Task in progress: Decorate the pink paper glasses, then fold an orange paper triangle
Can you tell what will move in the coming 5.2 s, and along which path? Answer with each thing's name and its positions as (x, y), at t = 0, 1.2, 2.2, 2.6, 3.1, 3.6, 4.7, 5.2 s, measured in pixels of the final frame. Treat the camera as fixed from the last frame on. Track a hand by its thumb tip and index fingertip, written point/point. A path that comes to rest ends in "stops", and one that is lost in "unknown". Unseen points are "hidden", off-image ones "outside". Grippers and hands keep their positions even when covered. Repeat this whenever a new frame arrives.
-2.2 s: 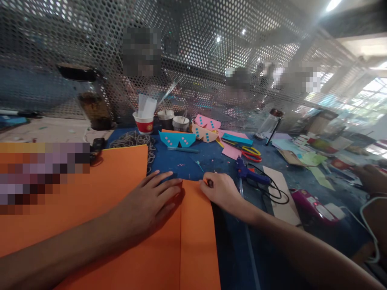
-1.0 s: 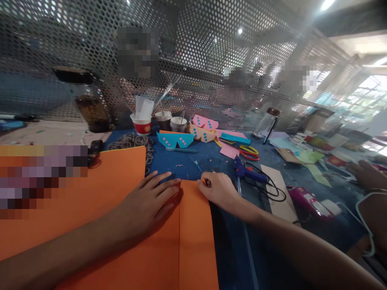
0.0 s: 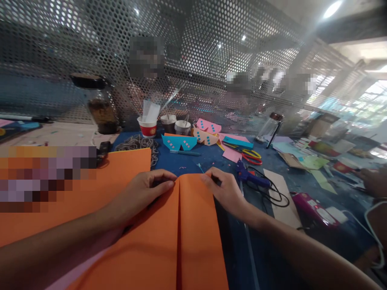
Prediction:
folded orange paper triangle: (150, 246) (146, 254) (146, 254) (146, 255) (149, 255) (148, 258) (152, 249) (153, 239)
orange paper strip: (200, 230) (197, 235) (195, 237) (196, 238) (199, 238) (196, 239) (201, 233) (189, 199)
left hand: (175, 181)/(176, 180) (177, 182)/(170, 186) (175, 187)/(164, 189) (177, 182)/(171, 187) (172, 198)/(179, 199) (166, 204)/(180, 195) (176, 182)/(176, 175) (167, 165)/(163, 161)
right hand: (201, 175)/(206, 186) (196, 179)/(202, 190) (195, 184)/(201, 194) (196, 183)/(201, 192) (199, 183)/(205, 192) (200, 186)/(206, 193) (201, 171)/(205, 184) (191, 185)/(185, 197)

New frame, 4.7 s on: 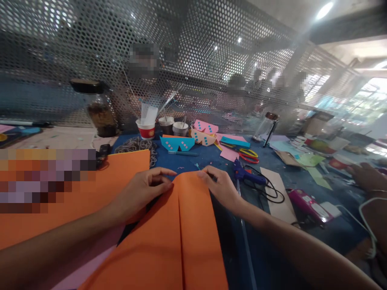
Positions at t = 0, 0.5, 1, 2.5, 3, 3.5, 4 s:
folded orange paper triangle: (152, 246) (153, 235) (165, 238) (166, 229) (161, 241) (158, 245) (151, 251)
orange paper strip: (199, 230) (187, 197) (172, 197) (198, 176) (206, 206) (206, 223) (201, 231)
left hand: (175, 181)/(175, 175) (166, 165)/(162, 162) (157, 164)/(160, 157) (172, 176)/(176, 170) (178, 193)/(180, 190) (176, 203)/(174, 204) (176, 182)/(169, 185)
right hand: (198, 170)/(203, 183) (189, 183)/(183, 196) (183, 202)/(185, 188) (205, 171)/(203, 171) (206, 168)/(202, 154) (184, 165)/(180, 167) (177, 173)/(173, 176)

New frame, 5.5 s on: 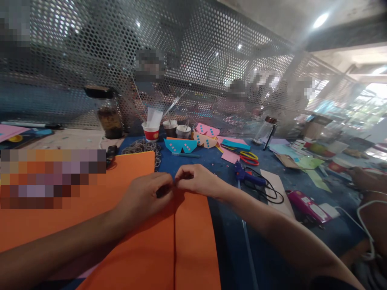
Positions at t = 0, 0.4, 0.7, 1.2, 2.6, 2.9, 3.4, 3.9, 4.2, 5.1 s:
folded orange paper triangle: (148, 251) (147, 252) (147, 252) (148, 252) (157, 243) (157, 243) (157, 243) (156, 244) (158, 249) (158, 248)
orange paper strip: (194, 236) (193, 236) (193, 236) (194, 236) (201, 225) stops
left hand: (167, 188)/(166, 196) (168, 188)/(166, 196) (168, 188)/(167, 195) (170, 186)/(170, 193) (176, 192)/(183, 187) (179, 194)/(185, 184) (177, 194)/(185, 189) (177, 193)/(184, 182) (175, 203)/(185, 191) (174, 206)/(187, 191)
right hand: (178, 185)/(176, 185) (177, 185)/(176, 185) (176, 184)/(176, 184) (177, 186)/(178, 186) (198, 176)/(199, 175) (201, 177)/(199, 174) (203, 180)/(198, 177) (201, 180)/(199, 168) (205, 185)/(197, 184) (206, 191)/(198, 192)

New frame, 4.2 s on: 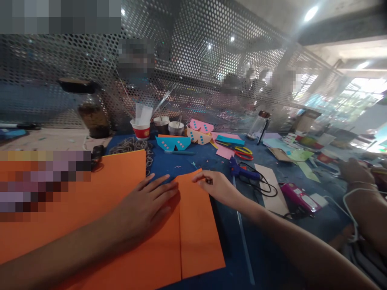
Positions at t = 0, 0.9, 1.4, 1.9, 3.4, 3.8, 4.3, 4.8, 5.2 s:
folded orange paper triangle: (152, 252) (152, 251) (152, 252) (153, 250) (161, 232) (165, 232) (165, 232) (164, 225) (168, 214)
orange paper strip: (198, 222) (195, 224) (195, 224) (194, 224) (199, 205) (200, 203) (199, 205) (198, 198) (199, 198)
left hand: (169, 203)/(179, 190) (168, 206)/(181, 190) (169, 206)/(181, 190) (170, 205)/(182, 188) (172, 206)/(181, 191) (172, 214)/(182, 195) (172, 216)/(183, 196) (171, 209)/(183, 189) (173, 217)/(183, 191)
right hand: (200, 183)/(191, 182) (200, 189)/(193, 190) (200, 188)/(193, 187) (197, 189)/(193, 186) (198, 188)/(192, 184) (202, 188)/(194, 188) (204, 192)/(193, 192) (198, 187)/(194, 183) (201, 188)/(194, 189)

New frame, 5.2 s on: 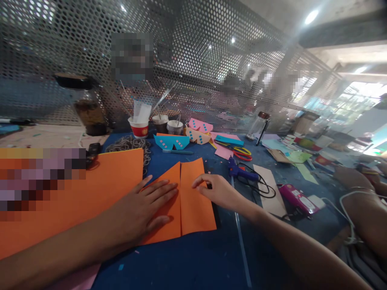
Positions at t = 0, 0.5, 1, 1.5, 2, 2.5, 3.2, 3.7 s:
folded orange paper triangle: (164, 214) (166, 214) (168, 207) (168, 207) (169, 207) (170, 205) (169, 179) (169, 180)
orange paper strip: (197, 198) (196, 200) (195, 190) (195, 193) (195, 189) stops
left hand: (170, 217)/(181, 191) (169, 217)/(180, 191) (169, 208)/(181, 191) (169, 210)/(181, 194) (168, 210)/(179, 198) (167, 209)/(179, 199) (166, 208)/(179, 203) (165, 217)/(181, 210)
right hand: (199, 188)/(192, 189) (200, 191)/(193, 193) (198, 189)/(192, 187) (201, 192)/(193, 193) (197, 191)/(191, 189) (201, 192)/(192, 195) (194, 194)/(191, 194) (199, 200)/(193, 202)

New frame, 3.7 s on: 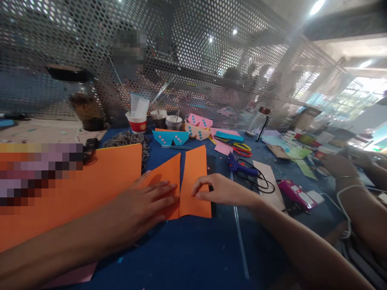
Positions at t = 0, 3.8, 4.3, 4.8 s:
folded orange paper triangle: (167, 175) (166, 180) (166, 181) (164, 192)
orange paper strip: (195, 183) (195, 181) (195, 182) (199, 170)
left hand: (163, 211)/(180, 204) (148, 216)/(180, 215) (153, 220)/(178, 213) (159, 192)/(165, 174)
right hand: (198, 195)/(191, 197) (199, 200)/(192, 200) (202, 201)/(196, 205) (198, 178)/(194, 177)

